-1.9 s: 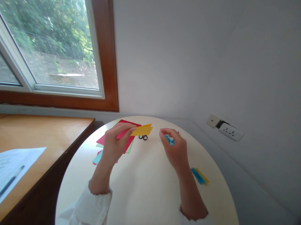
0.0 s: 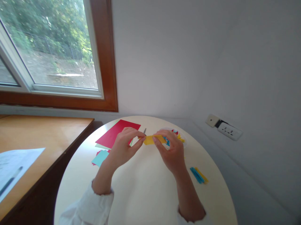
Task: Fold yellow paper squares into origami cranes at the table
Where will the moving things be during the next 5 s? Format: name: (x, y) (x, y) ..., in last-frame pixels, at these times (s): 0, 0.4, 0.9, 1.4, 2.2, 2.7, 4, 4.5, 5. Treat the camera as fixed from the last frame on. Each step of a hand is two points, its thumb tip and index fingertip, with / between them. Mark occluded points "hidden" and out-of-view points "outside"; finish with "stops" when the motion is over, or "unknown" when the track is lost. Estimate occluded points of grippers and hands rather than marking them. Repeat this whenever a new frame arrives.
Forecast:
yellow origami paper: (152, 139) (151, 146) (162, 138) (154, 144) (161, 140) (150, 151) (153, 148) (149, 173) (150, 174)
left hand: (143, 138)/(145, 140) (144, 140)/(146, 144) (139, 135)/(141, 138) (144, 139)/(146, 146) (145, 132)/(150, 138) (152, 138)/(154, 140) (143, 144)/(146, 141) (140, 173)/(142, 170) (141, 175)/(146, 169)
right hand: (155, 137)/(154, 138) (150, 139)/(149, 142) (166, 132)/(164, 135) (155, 135)/(154, 138) (167, 132)/(164, 134) (152, 141)/(150, 141) (158, 143)/(158, 137) (156, 169)/(153, 164) (156, 167)/(153, 162)

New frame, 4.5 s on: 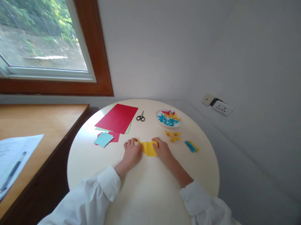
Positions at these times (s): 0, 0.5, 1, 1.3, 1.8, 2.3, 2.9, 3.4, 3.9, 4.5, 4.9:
small yellow paper square: hidden hidden hidden hidden hidden hidden hidden hidden (153, 151) (161, 144) (157, 142)
left hand: (140, 149)/(142, 147) (142, 150)/(146, 146) (143, 151)/(146, 143) (144, 150)/(146, 143) (144, 151)/(147, 143) (144, 150)/(147, 143) (145, 151)/(147, 143) (145, 151)/(147, 142) (145, 151)/(147, 142) (147, 152)/(146, 141) (146, 155)/(144, 142)
right hand: (155, 144)/(151, 141) (155, 143)/(152, 140) (155, 144)/(151, 141) (155, 144)/(151, 142) (156, 143)/(152, 140) (156, 143)/(152, 141) (156, 145)/(153, 140) (157, 148)/(155, 142) (158, 151)/(155, 145) (168, 143)/(166, 139) (161, 144)/(158, 140)

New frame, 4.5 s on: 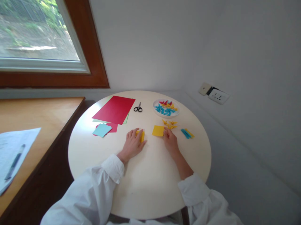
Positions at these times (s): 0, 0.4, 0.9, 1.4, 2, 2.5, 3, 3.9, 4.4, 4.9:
yellow origami paper: (141, 136) (141, 139) (132, 145) (132, 147) (130, 143) (128, 143) (131, 143) (136, 142) (141, 143) (144, 144)
small yellow paper square: (158, 131) (154, 130) (128, 113) (123, 119) stops
left hand: (145, 141)/(143, 130) (144, 143)/(142, 131) (133, 149)/(133, 137) (133, 152)/(134, 138) (129, 146)/(131, 136) (124, 145)/(127, 135) (127, 141)/(129, 134) (129, 142)/(134, 139) (133, 150)/(138, 146) (137, 151)/(141, 149)
right hand: (165, 131)/(163, 128) (158, 133)/(155, 129) (133, 114)/(130, 112) (127, 118)/(126, 119) (141, 133)/(138, 132) (135, 147)/(130, 143) (137, 148)/(131, 144) (142, 143)/(139, 139) (149, 146)/(144, 144) (150, 147)/(147, 147)

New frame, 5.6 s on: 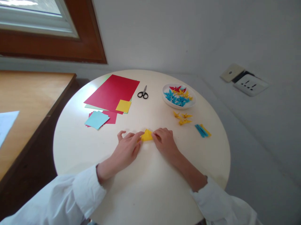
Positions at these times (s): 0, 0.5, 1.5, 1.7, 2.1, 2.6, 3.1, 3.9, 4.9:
left hand: (138, 142)/(144, 135) (140, 146)/(146, 141) (139, 146)/(145, 145) (139, 146)/(145, 145) (139, 147)/(145, 144) (139, 147)/(145, 144) (151, 158)/(154, 146) (154, 164)/(156, 151) (152, 162)/(153, 148)

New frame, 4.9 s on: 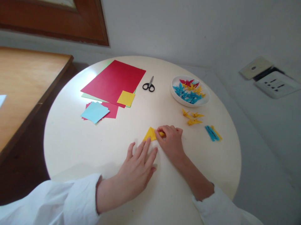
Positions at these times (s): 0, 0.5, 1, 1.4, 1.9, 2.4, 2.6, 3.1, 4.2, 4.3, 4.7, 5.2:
yellow origami paper: (151, 134) (151, 133) (152, 132) (155, 134) (155, 134) (153, 135) (153, 135) (153, 134) (156, 146) (154, 150) (153, 152) (158, 146)
left hand: (155, 165)/(156, 149) (157, 157)/(154, 139) (157, 155)/(156, 139) (155, 154)/(155, 140) (154, 154)/(155, 140) (145, 156)/(146, 142) (145, 156)/(146, 142) (143, 148)/(143, 137) (143, 142)/(149, 142) (142, 143)/(149, 143) (141, 143)/(149, 144) (144, 145)/(151, 145)
right hand: (157, 130)/(157, 134) (157, 129)/(157, 133) (157, 130)/(159, 131) (171, 131)/(167, 129) (158, 148)/(150, 139) (156, 147)/(151, 140) (162, 144)/(157, 138) (162, 144)/(160, 135) (169, 151)/(161, 139) (168, 153)/(160, 145) (165, 160)/(154, 153) (173, 146)/(164, 141)

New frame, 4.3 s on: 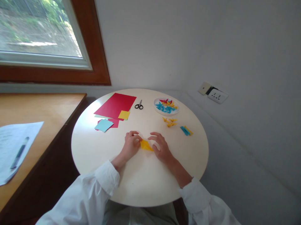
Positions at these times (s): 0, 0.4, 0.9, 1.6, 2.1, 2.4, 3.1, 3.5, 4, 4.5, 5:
yellow origami paper: (146, 145) (145, 146) (148, 142) (150, 134) (150, 102) (151, 81) (141, 91) (145, 90) (145, 88) (144, 91) (145, 92)
left hand: (137, 142)/(142, 141) (137, 142)/(142, 142) (139, 143)/(143, 142) (142, 135)/(144, 135) (146, 99)/(143, 99) (141, 80)/(137, 79) (138, 90)/(136, 88) (144, 91)/(142, 90) (144, 91)/(142, 90) (140, 95)/(141, 92) (145, 98)/(145, 89)
right hand: (155, 145)/(148, 139) (152, 147)/(145, 145) (158, 140)/(151, 138) (157, 135)/(155, 133) (156, 105)/(158, 106) (158, 89)/(160, 89) (145, 96)/(146, 96) (149, 94)/(150, 94) (147, 92)/(153, 82) (145, 96)/(150, 83) (146, 97)/(151, 83)

